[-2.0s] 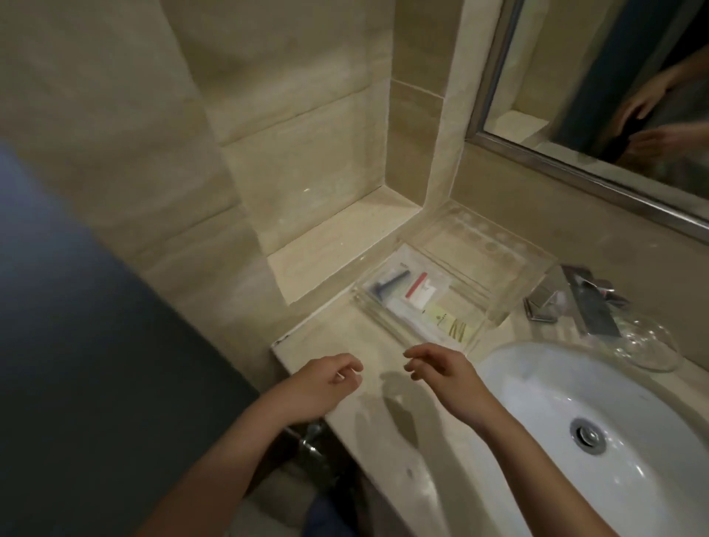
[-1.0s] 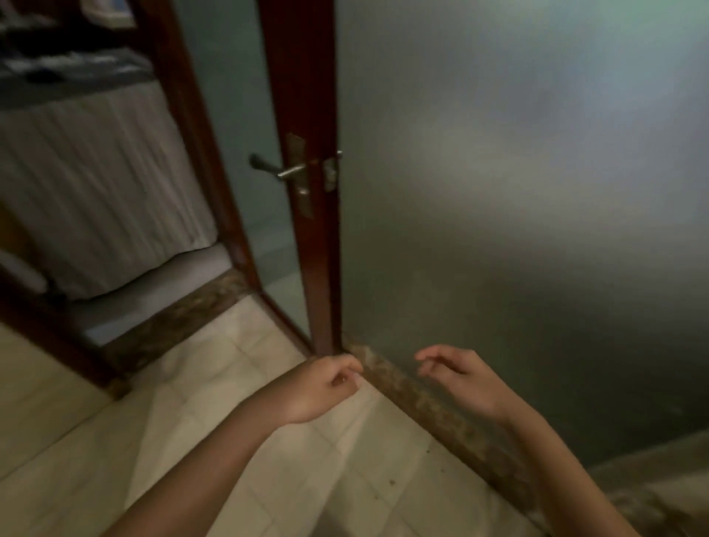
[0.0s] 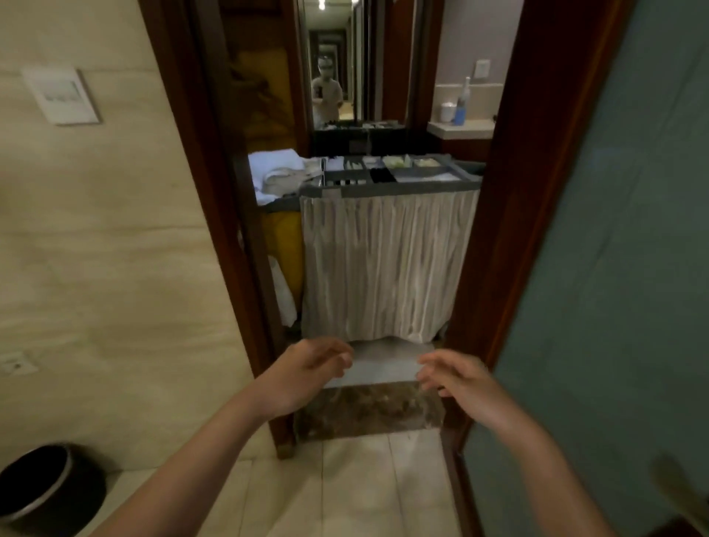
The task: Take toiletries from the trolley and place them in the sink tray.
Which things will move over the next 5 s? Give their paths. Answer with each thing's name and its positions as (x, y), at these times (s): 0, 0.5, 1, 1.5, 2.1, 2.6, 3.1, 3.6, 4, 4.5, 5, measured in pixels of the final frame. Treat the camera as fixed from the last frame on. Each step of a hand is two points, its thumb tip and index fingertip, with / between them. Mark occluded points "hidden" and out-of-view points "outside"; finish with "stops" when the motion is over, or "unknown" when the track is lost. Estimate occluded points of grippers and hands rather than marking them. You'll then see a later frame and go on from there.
pale yellow toiletry sachet: hidden hidden hidden hidden hidden (398, 149) (400, 161) (400, 167) (400, 166) (401, 166) (403, 152)
left hand: (348, 353)/(359, 357) (366, 254)/(371, 260) (344, 198)/(346, 201) (362, 176)/(367, 177) (382, 154)/(386, 155) (383, 152)/(386, 156) (390, 163)/(390, 163) (390, 166)/(389, 163) (386, 164)/(385, 165) (394, 169)/(389, 172) (386, 154)/(386, 156)
right hand: (425, 367)/(416, 364) (407, 253)/(399, 254) (390, 207)/(384, 207) (396, 184)/(391, 183) (405, 161)/(401, 162) (407, 158)/(404, 158) (404, 161)/(403, 161) (397, 167)/(399, 163) (400, 167)/(402, 156) (401, 167)/(401, 158) (405, 150)/(404, 144)

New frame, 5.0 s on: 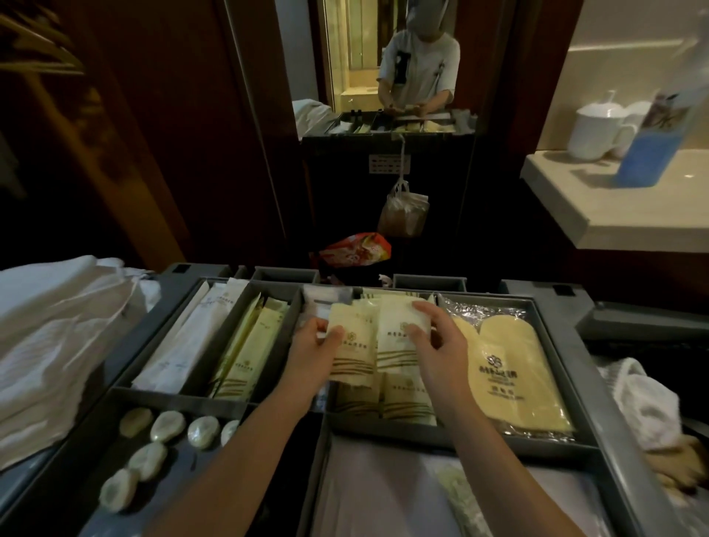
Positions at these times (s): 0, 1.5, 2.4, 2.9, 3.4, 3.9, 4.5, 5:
pale yellow toiletry sachet: (352, 344) outside hidden hidden hidden hidden hidden hidden
pale yellow toiletry sachet: (402, 334) outside hidden hidden hidden hidden hidden hidden
left hand: (339, 324)/(341, 329) outside unknown
right hand: (410, 325)/(409, 302) outside unknown

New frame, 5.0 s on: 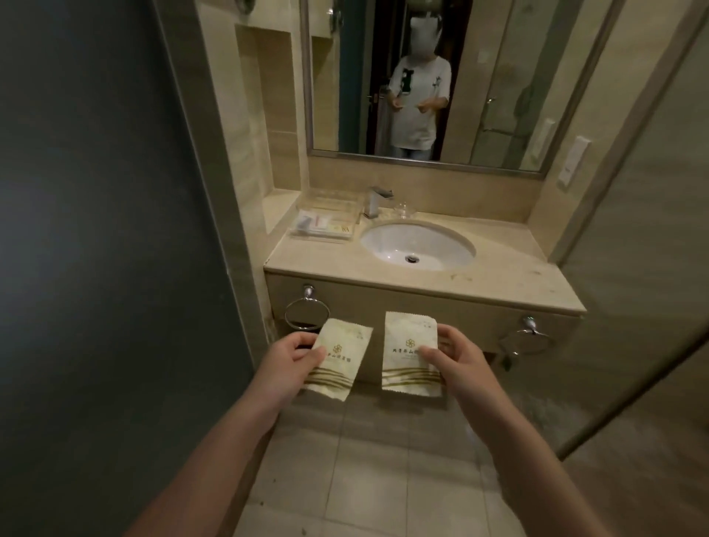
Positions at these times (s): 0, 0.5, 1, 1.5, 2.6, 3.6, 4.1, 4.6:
pale yellow toiletry sachet: (338, 359) (340, 250) (339, 219) (335, 219) (336, 228) (335, 218) stops
pale yellow toiletry sachet: (411, 353) (389, 238) (378, 211) (358, 210) (346, 221) stops
left hand: (323, 347)/(327, 338) (331, 246)/(329, 239) (331, 216)/(330, 210) (328, 216)/(329, 211) (332, 230)/(333, 234) (334, 219)/(339, 211) (318, 233)/(318, 230) (316, 235)/(314, 238)
right hand: (420, 349)/(418, 329) (391, 234)/(392, 224) (382, 211)/(382, 201) (363, 212)/(367, 203) (351, 235)/(354, 222) (348, 233)/(349, 222) (337, 240)/(339, 232) (342, 244)/(340, 238)

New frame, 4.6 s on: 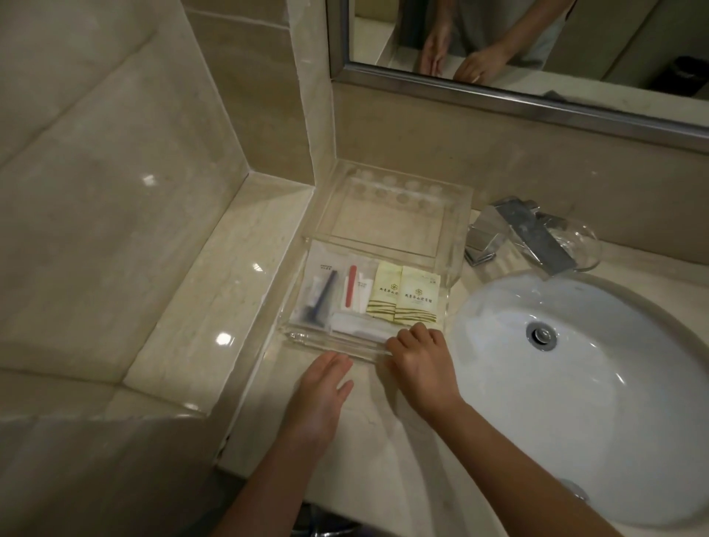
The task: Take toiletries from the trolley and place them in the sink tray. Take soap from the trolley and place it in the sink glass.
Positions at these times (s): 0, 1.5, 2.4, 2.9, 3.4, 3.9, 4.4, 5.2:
clear acrylic toiletry tray drawer: (368, 303) (399, 209) outside hidden hidden hidden hidden hidden
left hand: (342, 363)/(337, 349) (393, 287)/(400, 290) outside unknown
right hand: (404, 367)/(400, 361) (433, 292)/(445, 282) outside unknown

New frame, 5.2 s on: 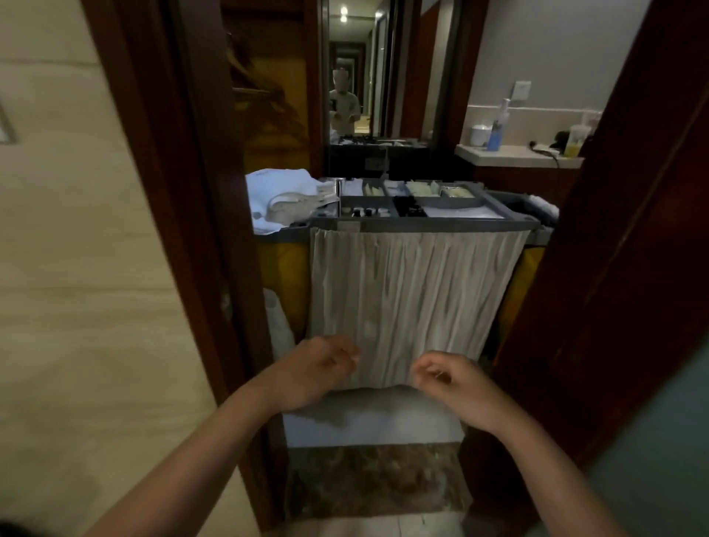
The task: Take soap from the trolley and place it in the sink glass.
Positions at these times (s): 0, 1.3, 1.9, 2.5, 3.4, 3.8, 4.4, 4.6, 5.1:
white heart-shaped soap: hidden hidden (374, 209) (373, 221) (373, 208) (384, 198) (390, 198) stops
left hand: (357, 353)/(367, 351) (395, 184)/(399, 184) (357, 190)/(358, 190) (356, 205)/(357, 203) (356, 204)/(357, 202) (369, 209)/(372, 207) (383, 225)/(389, 221) (382, 223)/(387, 217) (376, 217)/(379, 213)
right hand: (412, 372)/(405, 377) (418, 201)/(415, 202) (379, 200)/(377, 200) (368, 218)/(368, 217) (370, 210)/(371, 205) (380, 201)/(382, 196) (385, 200)/(388, 195) stops

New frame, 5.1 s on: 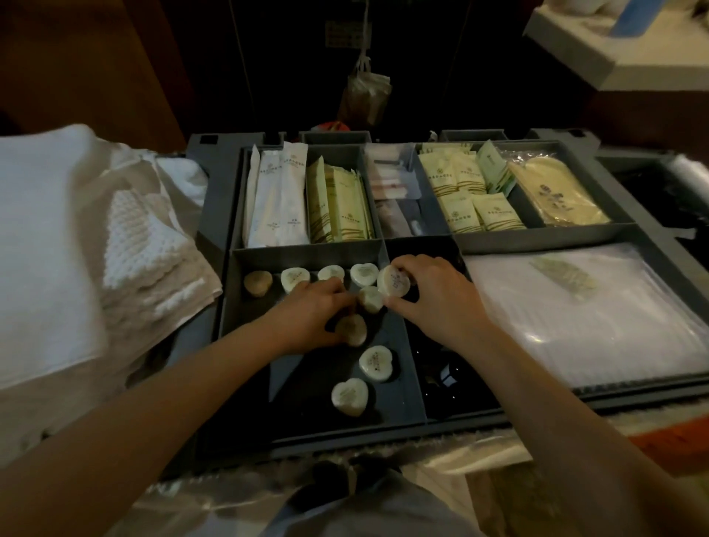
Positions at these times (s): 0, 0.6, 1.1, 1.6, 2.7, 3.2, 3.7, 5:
white heart-shaped soap: (394, 281) (384, 270) (339, 249) (229, 423) hidden hidden hidden hidden
white heart-shaped soap: (351, 329) (330, 310) (282, 278) outside hidden hidden hidden hidden
left hand: (351, 333)/(359, 303) (341, 321)/(343, 285) (313, 284)/(284, 257) (226, 536)/(157, 523) unknown
right hand: (381, 295)/(389, 263) (373, 285)/(377, 250) (332, 270)/(312, 229) (241, 472)/(161, 437) unknown

